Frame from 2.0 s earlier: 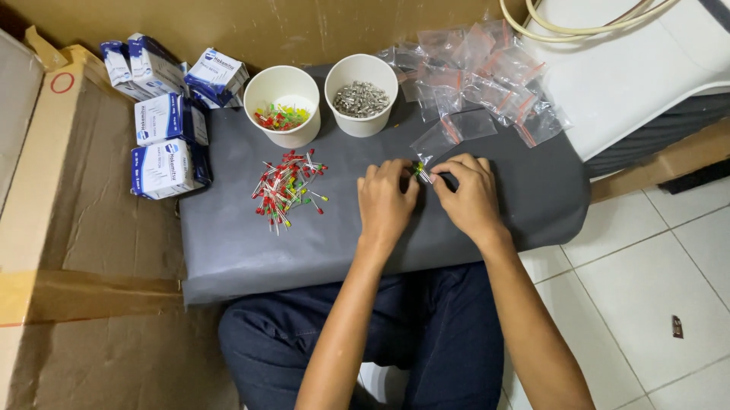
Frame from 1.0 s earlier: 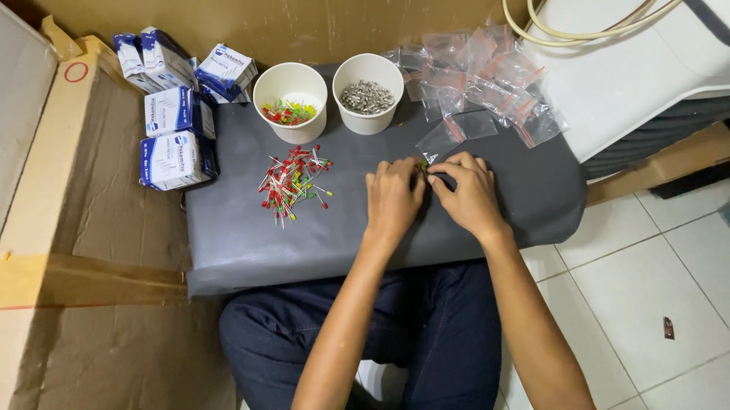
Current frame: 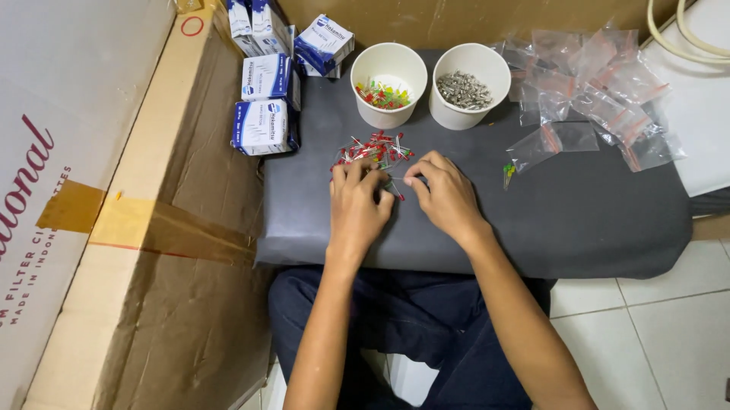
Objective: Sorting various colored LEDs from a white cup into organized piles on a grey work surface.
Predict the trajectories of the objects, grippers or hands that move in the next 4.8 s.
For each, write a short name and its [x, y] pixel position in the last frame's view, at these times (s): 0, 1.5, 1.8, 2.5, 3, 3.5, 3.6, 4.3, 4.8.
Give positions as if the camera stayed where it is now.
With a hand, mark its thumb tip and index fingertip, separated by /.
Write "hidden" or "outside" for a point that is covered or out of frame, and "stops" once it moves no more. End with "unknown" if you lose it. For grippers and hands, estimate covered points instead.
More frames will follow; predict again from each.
green LED: [389, 184] [507, 165] stops
left hand: [383, 194]/[385, 184] [501, 167]/[504, 167] [501, 172]/[503, 173] [490, 184]/[493, 171] [494, 184]/[497, 175] [378, 180]/[379, 171] [377, 182]/[377, 173] [377, 182]/[375, 180] [379, 179]/[371, 174]
right hand: [411, 179]/[410, 176] [527, 171]/[525, 169] [527, 166]/[524, 166] [541, 158]/[532, 151] [560, 155]/[552, 150] [404, 179]/[400, 169] [394, 175]/[387, 166] [396, 171]/[391, 169] [404, 161]/[401, 161]

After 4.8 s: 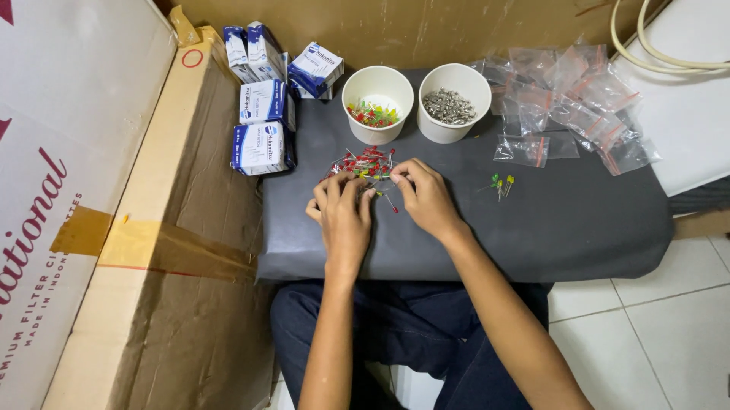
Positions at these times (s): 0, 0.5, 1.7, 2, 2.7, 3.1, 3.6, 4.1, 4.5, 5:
yellow LED: [380, 178] [379, 182] [517, 167] [517, 174] [523, 171] [516, 172] [507, 173] stops
left hand: [372, 193]/[365, 188] [378, 194]/[368, 179] [489, 179]/[488, 180] [502, 185]/[501, 181] [503, 182]/[502, 174] [466, 182]/[466, 173] [380, 185]/[379, 179] [367, 198]/[368, 189] [369, 197]/[367, 196] [366, 188]/[362, 192]
right hand: [395, 174]/[393, 175] [393, 175]/[390, 177] [535, 172]/[535, 175] [532, 183]/[534, 182] [526, 182]/[528, 177] [474, 178]/[473, 172] [393, 187]/[389, 177] [392, 192]/[387, 185] [390, 188]/[390, 188] [392, 181]/[395, 184]

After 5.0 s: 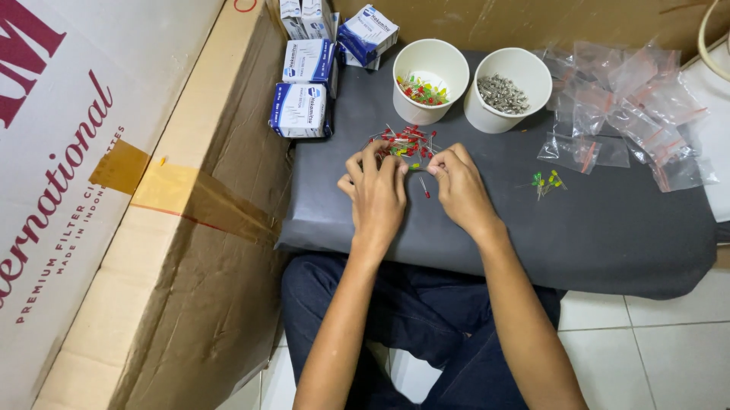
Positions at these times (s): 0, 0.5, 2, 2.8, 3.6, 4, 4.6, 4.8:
yellow LED: [416, 167] [407, 179] [486, 169] [549, 178] [560, 181] hidden hidden hidden
green LED: hidden [415, 167] [520, 168] [568, 178] [556, 180] hidden hidden hidden
left hand: [404, 169]/[399, 172] [403, 167]/[401, 170] [476, 175]/[473, 171] [534, 182]/[536, 175] [532, 182]/[535, 177] [453, 177]/[455, 169] [383, 181]/[387, 170] [387, 183]/[387, 173]
right hand: [430, 166]/[433, 169] [433, 166]/[434, 170] [527, 167]/[526, 174] [562, 184]/[566, 186] [579, 178]/[582, 170] [491, 162]/[495, 155] [404, 183]/[403, 169] [407, 178]/[403, 169]

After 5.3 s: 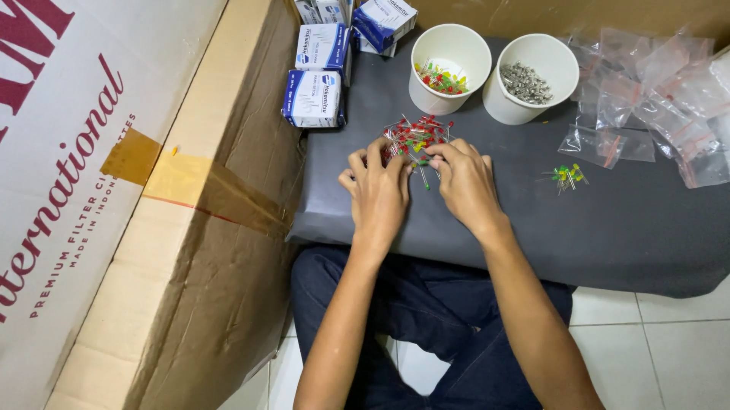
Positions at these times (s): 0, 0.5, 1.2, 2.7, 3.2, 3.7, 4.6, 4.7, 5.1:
yellow LED: hidden hidden [407, 162] [552, 161] [539, 152] stops
left hand: [409, 173]/[405, 171] [407, 167]/[397, 170] [406, 159]/[400, 163] [558, 173]/[566, 164] [541, 176]/[548, 170] [471, 172]/[473, 163] [419, 177]/[411, 177] [417, 175]/[410, 176] [416, 171]/[409, 173]
right hand: [434, 163]/[426, 155] [438, 158]/[432, 154] [440, 167]/[432, 159] [594, 169]/[598, 156] [602, 169]/[606, 160] [490, 174]/[492, 163] [425, 154]/[425, 147] [424, 154]/[425, 150] [436, 154]/[437, 152]

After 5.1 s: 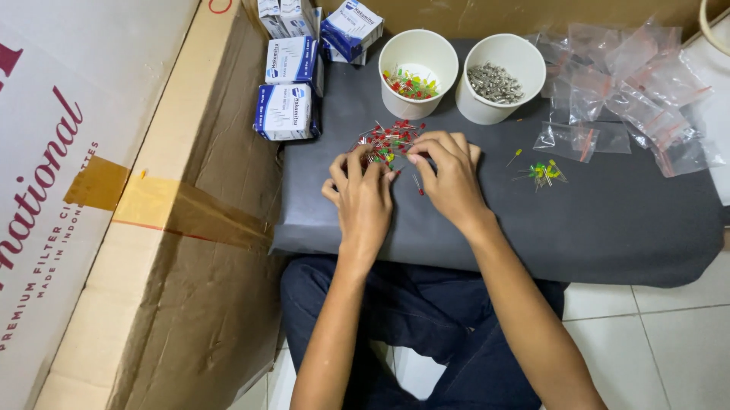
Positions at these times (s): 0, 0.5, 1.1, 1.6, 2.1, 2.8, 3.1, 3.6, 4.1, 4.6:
left hand: [392, 176]/[385, 179] [478, 179]/[471, 176] [543, 177]/[538, 172] [539, 178]/[536, 170] [513, 183]/[511, 174] [406, 173]/[399, 164] [398, 175]/[388, 164] [395, 174]/[388, 166] stops
right hand: [410, 159]/[411, 157] [502, 175]/[506, 171] [567, 180]/[571, 176] [566, 178]/[571, 166] [572, 177]/[577, 166] [429, 164]/[424, 156] [402, 159]/[395, 152] [401, 160]/[399, 154] [404, 153]/[402, 154] [413, 149]/[409, 151]

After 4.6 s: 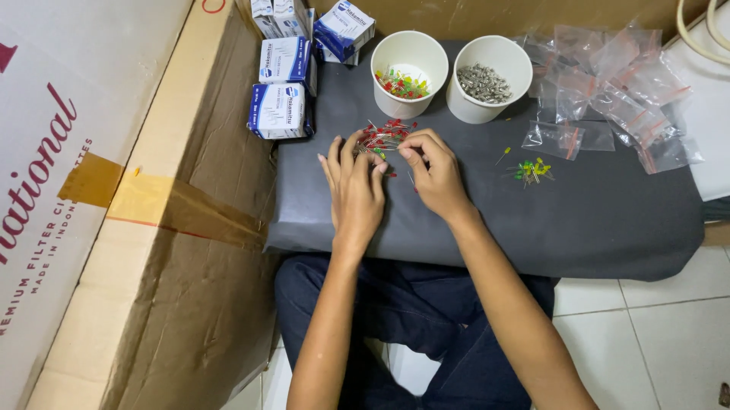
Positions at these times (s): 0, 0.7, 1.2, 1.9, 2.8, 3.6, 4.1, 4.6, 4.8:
red LED: hidden [386, 161] [433, 157] [528, 167] [516, 170] [506, 167] stops
left hand: [386, 168]/[380, 167] [381, 167]/[390, 160] [435, 161]/[435, 155] [525, 174]/[529, 171] [518, 180]/[520, 170] [466, 173]/[469, 165] [385, 178]/[377, 171] stops
right hand: [404, 147]/[400, 149] [409, 150]/[400, 146] [480, 165]/[477, 161] [560, 173]/[561, 166] [560, 174]/[558, 167] [565, 166]/[566, 156] [401, 163]/[398, 154] [389, 158]/[390, 152] [395, 155]/[395, 152]

